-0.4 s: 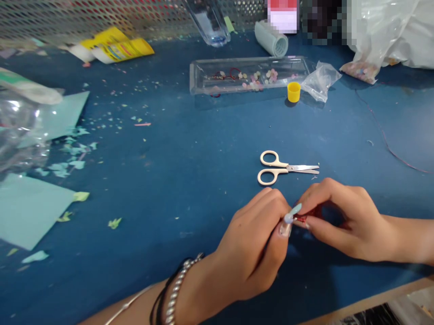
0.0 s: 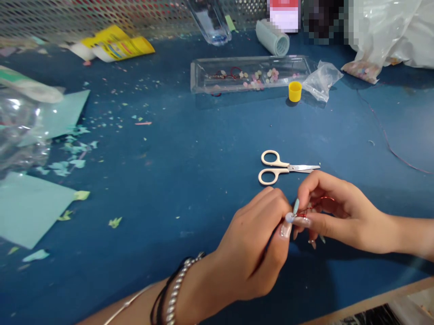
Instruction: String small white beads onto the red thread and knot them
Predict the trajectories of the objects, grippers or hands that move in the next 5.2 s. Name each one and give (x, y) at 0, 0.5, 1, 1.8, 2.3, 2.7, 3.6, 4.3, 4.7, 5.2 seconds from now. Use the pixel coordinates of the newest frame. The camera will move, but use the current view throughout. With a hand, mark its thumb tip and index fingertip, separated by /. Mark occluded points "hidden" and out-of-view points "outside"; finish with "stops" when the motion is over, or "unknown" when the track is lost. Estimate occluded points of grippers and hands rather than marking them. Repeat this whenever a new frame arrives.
red thread with white bead: (291, 218) (289, 216) (283, 231) (283, 217) (280, 198) (282, 195) (288, 189) (291, 185) (292, 196) (285, 187)
left hand: (285, 224)/(296, 243) (283, 227)/(292, 246) (276, 234)/(279, 259) (280, 214)/(278, 240) (279, 200)/(283, 234) (293, 196)/(297, 228) (291, 197)/(283, 231) (294, 189)/(293, 217) (290, 191)/(292, 216) (279, 186)/(289, 199)
right hand: (297, 226)/(302, 213) (299, 222)/(300, 214) (353, 300)/(300, 242) (304, 195)/(301, 207) (305, 194)/(294, 201) (306, 205)/(298, 202) (310, 197)/(295, 197) (309, 196)/(296, 194) (311, 197)/(296, 196) (306, 198)/(295, 181)

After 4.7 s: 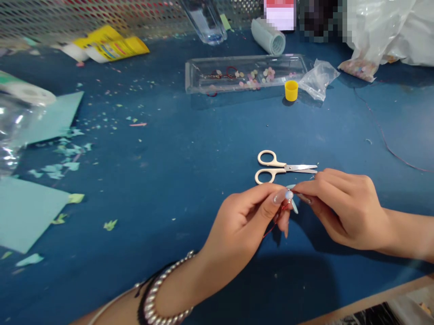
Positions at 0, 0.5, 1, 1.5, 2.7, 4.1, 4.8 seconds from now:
red thread with white bead: (288, 197) (282, 187) (298, 200) (302, 213) (301, 214) (305, 223) (302, 228)
left hand: (286, 192)/(289, 216) (275, 186)/(286, 200) (282, 212)/(284, 204) (288, 213)/(291, 201) (280, 206)/(292, 220) (281, 215)/(298, 215) (282, 221)/(300, 224)
right hand: (308, 197)/(293, 197) (302, 198)/(291, 181) (300, 213)/(300, 216) (305, 220)/(300, 222) (303, 212)/(306, 209) (300, 229)/(303, 223) (287, 243)/(304, 227)

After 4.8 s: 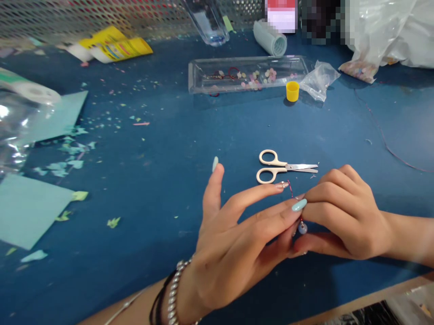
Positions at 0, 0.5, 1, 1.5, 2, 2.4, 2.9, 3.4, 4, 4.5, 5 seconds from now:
red thread with white bead: (302, 226) (288, 215) (292, 220) (292, 222) (296, 196) (295, 201) (289, 214) (284, 222) (282, 226) (283, 214) (283, 216)
left hand: (283, 218)/(301, 221) (275, 208)/(290, 202) (282, 215)/(298, 210) (287, 215)/(300, 211) (282, 205)/(293, 191) (287, 216)/(284, 240) (283, 218)/(283, 240) (283, 219)/(281, 244) (283, 227)/(281, 250) (284, 223)/(281, 248) (281, 221)/(280, 245)
right hand: (288, 240)/(305, 225) (290, 230)/(292, 214) (297, 211)/(297, 214) (301, 220)/(304, 222) (305, 202)/(304, 206) (304, 205)/(303, 210) (300, 213)/(300, 218) (307, 221)/(304, 229) (300, 223)/(304, 230) (298, 212)/(300, 217) (298, 215)/(302, 222)

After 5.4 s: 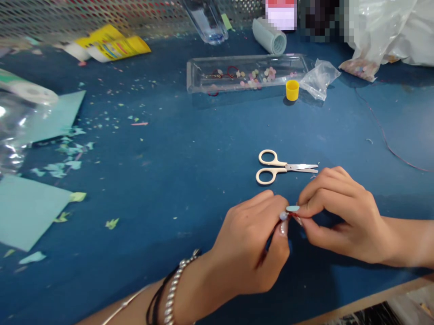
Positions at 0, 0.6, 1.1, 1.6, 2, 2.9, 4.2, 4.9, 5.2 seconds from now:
red thread with white bead: (284, 216) (286, 213) (288, 201) (289, 204) (287, 211) (290, 219) (289, 205) (297, 189) (300, 179)
left hand: (282, 223)/(280, 245) (277, 208)/(281, 233) (278, 208)/(281, 234) (279, 211)/(284, 239) (283, 217)/(284, 241) (285, 225)/(283, 244) (280, 208)/(276, 234) (278, 187)/(286, 203) (283, 182)/(281, 195)
right hand: (301, 212)/(303, 221) (296, 220)/(293, 228) (293, 216)/(290, 222) (295, 219)/(291, 224) (294, 228)/(291, 236) (298, 233)/(309, 242) (293, 218)/(305, 228) (297, 205)/(311, 216) (301, 197)/(311, 207)

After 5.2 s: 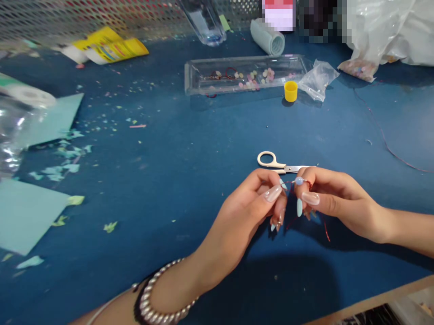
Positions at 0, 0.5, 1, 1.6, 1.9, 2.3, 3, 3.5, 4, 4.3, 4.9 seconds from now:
red thread with white bead: (299, 181) (297, 185) (295, 189) (294, 188) (293, 195) (286, 196) (296, 206) (299, 210) (299, 219) (297, 210) (299, 195)
left hand: (282, 184)/(280, 197) (284, 188)/(285, 203) (285, 201)/(274, 218) (290, 193)/(268, 222) (285, 194)/(276, 227) (274, 191)/(253, 234) (281, 195)/(264, 238) (279, 189)/(271, 224) (283, 196)/(277, 220) (275, 194)/(278, 186) (288, 198)/(293, 176)
right hand: (300, 200)/(310, 210) (301, 203)/(307, 212) (301, 204)/(305, 216) (301, 184)/(317, 212) (297, 194)/(312, 225) (296, 195)/(310, 223) (289, 204)/(304, 217) (295, 207)/(306, 230) (292, 216)/(303, 234) (294, 205)/(299, 219) (295, 202)/(303, 202)

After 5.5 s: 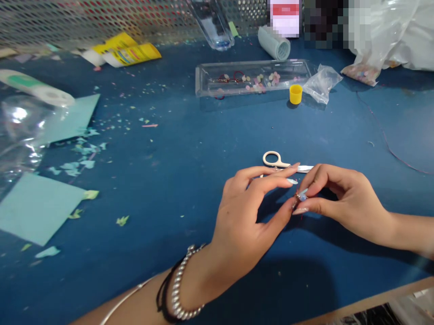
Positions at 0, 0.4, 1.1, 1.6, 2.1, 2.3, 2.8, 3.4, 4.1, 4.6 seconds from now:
red thread with white bead: (301, 197) (297, 197) (297, 201) (297, 203) (298, 193) (301, 187) (299, 187) (296, 186) (299, 188) (302, 190)
small cream-handled scissors: (290, 167) (290, 167) (291, 166) (292, 167) (292, 168) (292, 168) (290, 178) (290, 180) stops
left hand: (293, 196)/(293, 186) (286, 195)/(292, 187) (284, 201)/(293, 193) (283, 200)/(295, 195) (284, 195)/(299, 192) (289, 196)/(302, 192) (287, 193)/(295, 195) (285, 193)/(293, 195) (292, 193)/(297, 200) (293, 194)/(299, 203)
right hand: (296, 211)/(313, 204) (295, 206)/(306, 202) (304, 203)/(309, 211) (304, 204)/(315, 201) (306, 197)/(318, 188) (305, 192)/(316, 183) (302, 191)/(314, 180) (300, 190)/(314, 182) (304, 190)/(306, 184) (304, 192)/(307, 184)

